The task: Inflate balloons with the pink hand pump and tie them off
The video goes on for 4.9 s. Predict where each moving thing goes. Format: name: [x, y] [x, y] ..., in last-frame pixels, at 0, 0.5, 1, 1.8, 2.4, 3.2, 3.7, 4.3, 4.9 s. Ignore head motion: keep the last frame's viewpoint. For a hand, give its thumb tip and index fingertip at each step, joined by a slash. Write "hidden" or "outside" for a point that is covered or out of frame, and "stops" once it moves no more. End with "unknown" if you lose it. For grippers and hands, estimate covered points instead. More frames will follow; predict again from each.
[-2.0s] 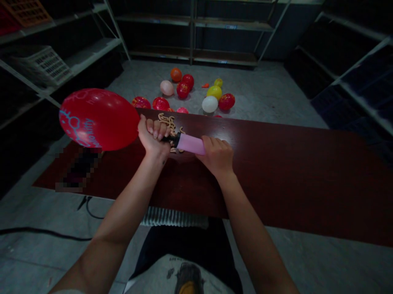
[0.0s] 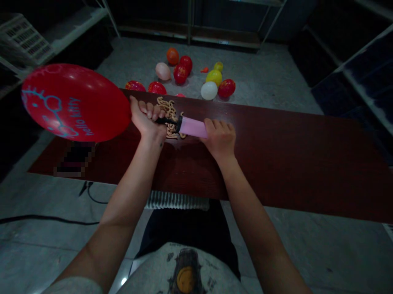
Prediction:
red Hello Kitty balloon: [76, 103] [58, 113] [50, 109] [77, 96] [55, 110] [85, 89] [70, 104] [39, 95] [86, 96]
pink hand pump: [189, 127] [204, 124] [198, 127] [192, 125] [209, 125] [196, 129] [203, 124] [208, 128] [192, 129]
left hand: [129, 91]/[143, 113] [113, 95]/[122, 111] [111, 91]/[128, 111] [134, 87]/[145, 114] [112, 95]/[125, 111] [146, 92]/[158, 115] [124, 91]/[141, 110] [95, 91]/[118, 108] [142, 96]/[151, 119]
right hand: [203, 132]/[206, 124] [222, 126]/[224, 116] [209, 132]/[216, 125] [207, 129]/[209, 121] [226, 127]/[230, 119] [206, 135]/[212, 129] [221, 127]/[222, 117] [218, 131]/[226, 123] [202, 134]/[207, 125]

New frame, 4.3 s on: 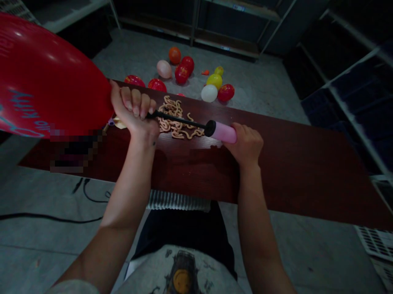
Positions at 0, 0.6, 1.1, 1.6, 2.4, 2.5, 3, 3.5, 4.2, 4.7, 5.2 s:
red Hello Kitty balloon: [49, 82] [100, 88] [70, 99] [45, 102] [93, 68] [92, 74] [66, 94] [42, 90] [98, 81] [67, 101] [47, 98]
pink hand pump: [217, 131] [200, 130] [203, 127] [216, 127] [206, 130] [202, 127] [212, 126] [215, 128] [204, 128] [210, 126] [218, 128]
left hand: [107, 84]/[130, 103] [154, 94]/[163, 117] [136, 88]/[145, 111] [111, 80]/[131, 106] [160, 85]/[169, 115] [156, 85]/[165, 114] [132, 85]/[141, 110] [111, 78]/[129, 107] [162, 91]/[168, 118] [140, 90]/[146, 112] [119, 82]/[133, 107]
right hand: [224, 135]/[231, 127] [208, 137]/[213, 128] [218, 131]/[218, 122] [229, 130]/[234, 123] [213, 133]/[218, 131] [215, 130]/[217, 127] [228, 129]/[228, 121] [222, 132]/[228, 126] [217, 132]/[218, 128] [228, 130]/[227, 121] [228, 130]/[233, 125]

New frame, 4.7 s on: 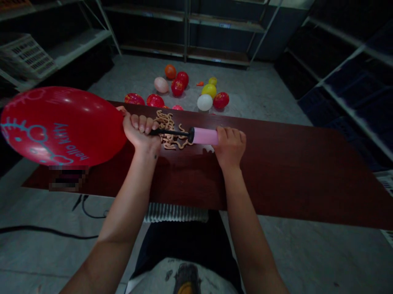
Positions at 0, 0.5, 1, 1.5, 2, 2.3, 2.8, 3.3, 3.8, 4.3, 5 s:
red Hello Kitty balloon: [64, 127] [47, 126] [75, 113] [82, 114] [44, 121] [45, 125] [84, 115] [79, 110] [37, 120] [47, 121] [91, 111]
pink hand pump: [199, 136] [206, 136] [191, 138] [189, 135] [204, 136] [206, 137] [193, 139] [193, 137] [205, 136] [201, 138] [193, 137]
left hand: [130, 109]/[136, 129] [111, 105]/[124, 126] [137, 108]/[149, 129] [134, 108]/[143, 127] [120, 109]/[126, 127] [114, 110]/[125, 127] [142, 107]/[156, 130] [141, 105]/[151, 129] [115, 109]/[124, 127] [120, 107]/[131, 129] [146, 109]/[155, 128]
right hand: [218, 137]/[216, 129] [218, 137]/[223, 132] [204, 141]/[207, 138] [208, 136]/[208, 129] [220, 137]/[222, 131] [219, 138]/[224, 132] [206, 144]/[209, 142] [208, 139]/[209, 134] [220, 137]/[222, 131] [212, 141]/[216, 136] [207, 139]/[209, 137]

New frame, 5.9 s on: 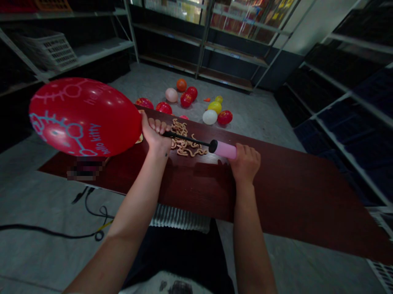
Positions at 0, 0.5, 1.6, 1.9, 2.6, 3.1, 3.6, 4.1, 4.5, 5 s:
red Hello Kitty balloon: [85, 117] [87, 86] [132, 100] [111, 112] [104, 104] [128, 100] [129, 97] [86, 89] [100, 88] [141, 91]
pink hand pump: [220, 149] [229, 137] [209, 139] [206, 139] [227, 140] [219, 142] [210, 138] [222, 138] [216, 141] [212, 141]
left hand: [144, 111]/[152, 129] [152, 89]/[161, 107] [173, 99]/[186, 114] [159, 99]/[170, 115] [148, 94]/[159, 114] [175, 102]/[185, 124] [174, 100]/[181, 118] [152, 85]/[161, 106] [154, 83]/[158, 105] [185, 99]/[188, 120]
right hand: [231, 150]/[235, 146] [236, 143]/[240, 138] [214, 148]/[219, 143] [213, 146]/[218, 142] [233, 145]/[237, 139] [222, 148]/[227, 143] [215, 144]/[221, 139] [228, 144]/[233, 137] [221, 148]/[226, 142] [215, 148]/[220, 144]

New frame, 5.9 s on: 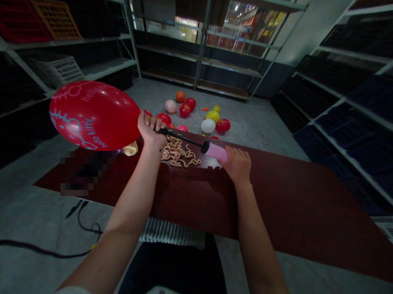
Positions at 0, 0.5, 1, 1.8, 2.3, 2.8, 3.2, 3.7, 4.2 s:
red Hello Kitty balloon: [95, 116] [85, 104] [117, 98] [84, 122] [97, 108] [129, 113] [95, 119] [110, 108] [123, 111]
pink hand pump: [212, 149] [216, 151] [206, 150] [216, 150] [214, 151] [204, 151] [204, 150] [206, 149] [207, 153]
left hand: [144, 109]/[148, 125] [150, 108]/[154, 126] [175, 113]/[177, 131] [147, 113]/[150, 126] [156, 113]/[159, 129] [174, 118]/[178, 134] [160, 113]/[166, 130] [160, 113]/[162, 129] [173, 116]/[175, 134]
right hand: [220, 156]/[225, 150] [221, 158]/[225, 151] [210, 157]/[216, 151] [225, 154]/[229, 148] [221, 157]/[226, 152] [212, 158]/[216, 154] [213, 156]/[217, 150] [215, 157]/[220, 149] [213, 159]/[218, 155]

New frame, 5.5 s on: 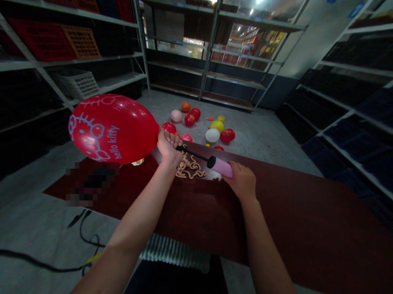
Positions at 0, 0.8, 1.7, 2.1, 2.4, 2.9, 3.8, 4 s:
red Hello Kitty balloon: [114, 129] [139, 114] [104, 124] [129, 127] [129, 122] [123, 128] [116, 131] [131, 132]
pink hand pump: [218, 165] [207, 162] [226, 164] [213, 165] [208, 163] [213, 163] [218, 166] [212, 166]
left hand: [165, 127]/[166, 141] [182, 128]/[181, 142] [161, 123]/[164, 140] [181, 131]/[182, 149] [177, 132]/[179, 147] [174, 131]/[172, 145] [174, 131]/[174, 146] [185, 134]/[184, 151]
right hand: [225, 172]/[229, 165] [211, 170]/[218, 166] [231, 169]/[236, 162] [220, 171]/[224, 165] [214, 170]/[219, 164] [220, 169]/[224, 162] [224, 173]/[228, 167] [219, 174]/[223, 169]

